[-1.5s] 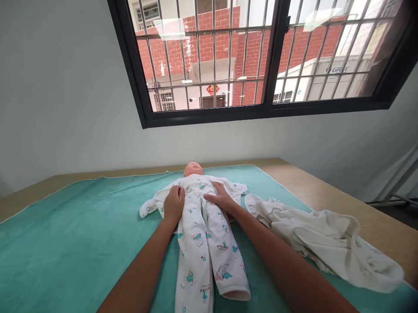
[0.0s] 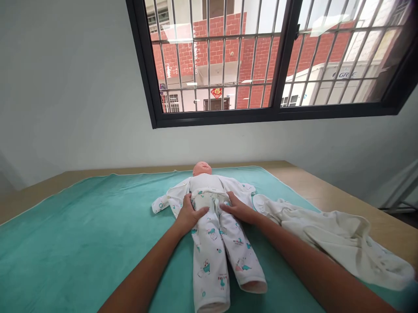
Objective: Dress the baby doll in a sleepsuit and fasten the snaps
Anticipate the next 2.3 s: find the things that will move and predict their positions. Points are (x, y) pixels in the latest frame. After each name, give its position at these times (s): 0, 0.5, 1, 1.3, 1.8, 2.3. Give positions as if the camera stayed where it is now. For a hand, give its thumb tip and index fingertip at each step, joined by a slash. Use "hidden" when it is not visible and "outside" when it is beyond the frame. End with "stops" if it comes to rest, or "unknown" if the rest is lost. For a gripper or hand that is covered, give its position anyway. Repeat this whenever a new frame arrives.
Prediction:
white baby pants with teal print: (219, 243) (218, 247) (219, 256) (221, 261) (222, 269) (226, 270)
left hand: (206, 207)/(193, 195) (205, 207)/(197, 206) (205, 229)/(198, 215) (206, 232)/(199, 223) (203, 226)/(191, 237) (204, 243)/(205, 241)
right hand: (220, 205)/(221, 198) (222, 211)/(230, 214) (230, 228)/(230, 218) (225, 226)/(234, 224) (232, 228)/(241, 230) (255, 265)/(237, 235)

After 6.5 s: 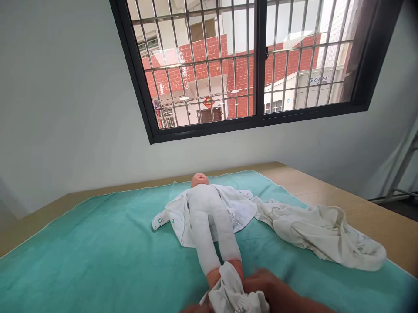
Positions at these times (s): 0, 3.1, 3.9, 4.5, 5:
white baby pants with teal print: (234, 294) (95, 284) (89, 280) stops
white baby shirt with teal print: (232, 207) (232, 207) (232, 207) (183, 213) (183, 214)
right hand: outside (229, 205)/(225, 204) (204, 203)/(198, 195) (184, 201)/(178, 203) (184, 207)/(178, 203)

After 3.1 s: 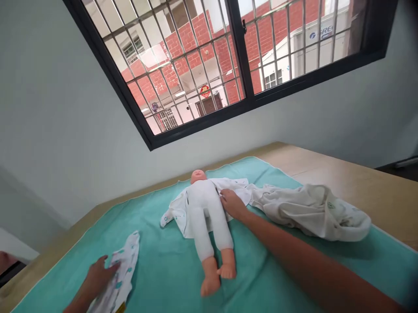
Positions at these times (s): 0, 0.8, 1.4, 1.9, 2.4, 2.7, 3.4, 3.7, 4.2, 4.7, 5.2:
white baby shirt with teal print: (225, 193) (225, 193) (185, 209) (185, 210) (182, 211) (181, 213) (184, 219) (187, 221) (187, 217) (189, 219) (187, 223)
left hand: (117, 255)/(112, 256) (183, 205)/(178, 199) (177, 209)/(172, 201) (175, 207)/(171, 201) (154, 207)/(157, 209) (153, 206)/(160, 208) (151, 208)/(156, 211) (163, 206)/(161, 205) (147, 219)/(144, 215) (152, 214)/(149, 212) (162, 206)/(163, 200)
right hand: (221, 196)/(218, 196) (196, 199)/(191, 193) (184, 198)/(179, 201) (185, 203)/(180, 201) (181, 198)/(179, 196) (181, 200)/(178, 198) (183, 194)/(182, 192) (179, 209)/(176, 207) (175, 200)/(182, 194) (169, 205)/(176, 199) (194, 180)/(195, 180)

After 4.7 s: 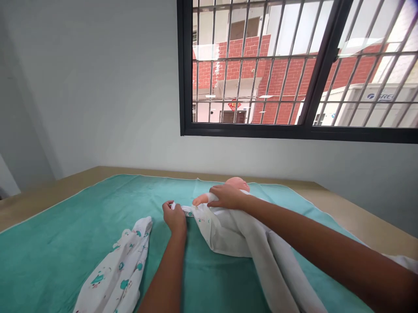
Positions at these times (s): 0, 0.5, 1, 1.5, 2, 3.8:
baby doll with white cloth body: (248, 220) (241, 214) (246, 213) (252, 221) (247, 219) (216, 221)
white baby shirt with teal print: (224, 232) (221, 235) (270, 226) (276, 228) (281, 227) hidden
left hand: (176, 206)/(173, 202) (194, 202)/(195, 196) (223, 206)/(223, 202) (266, 210)/(262, 209) (267, 215)/(262, 207) (236, 197)/(235, 197)
right hand: (208, 206)/(213, 201) (239, 188)/(236, 188) (286, 208)/(281, 207) (293, 211)/(293, 213) (290, 209)/(292, 213) unknown

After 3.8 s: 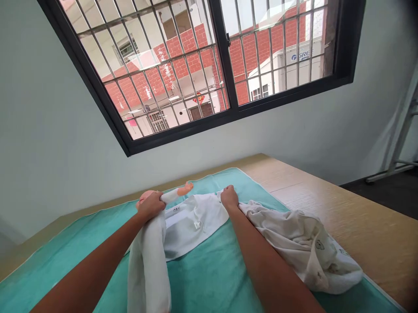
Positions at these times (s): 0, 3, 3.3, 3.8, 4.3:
baby doll with white cloth body: (149, 233) hidden (49, 256) stops
white baby shirt with teal print: hidden (166, 232) (172, 229) (181, 230) (182, 229)

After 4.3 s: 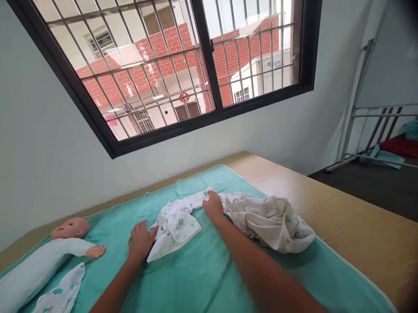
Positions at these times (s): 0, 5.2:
cream printed sleepsuit: (271, 222) (257, 213)
left hand: (155, 225)/(149, 224) (156, 276)/(162, 275)
right hand: (206, 200)/(203, 194) (261, 239)/(256, 230)

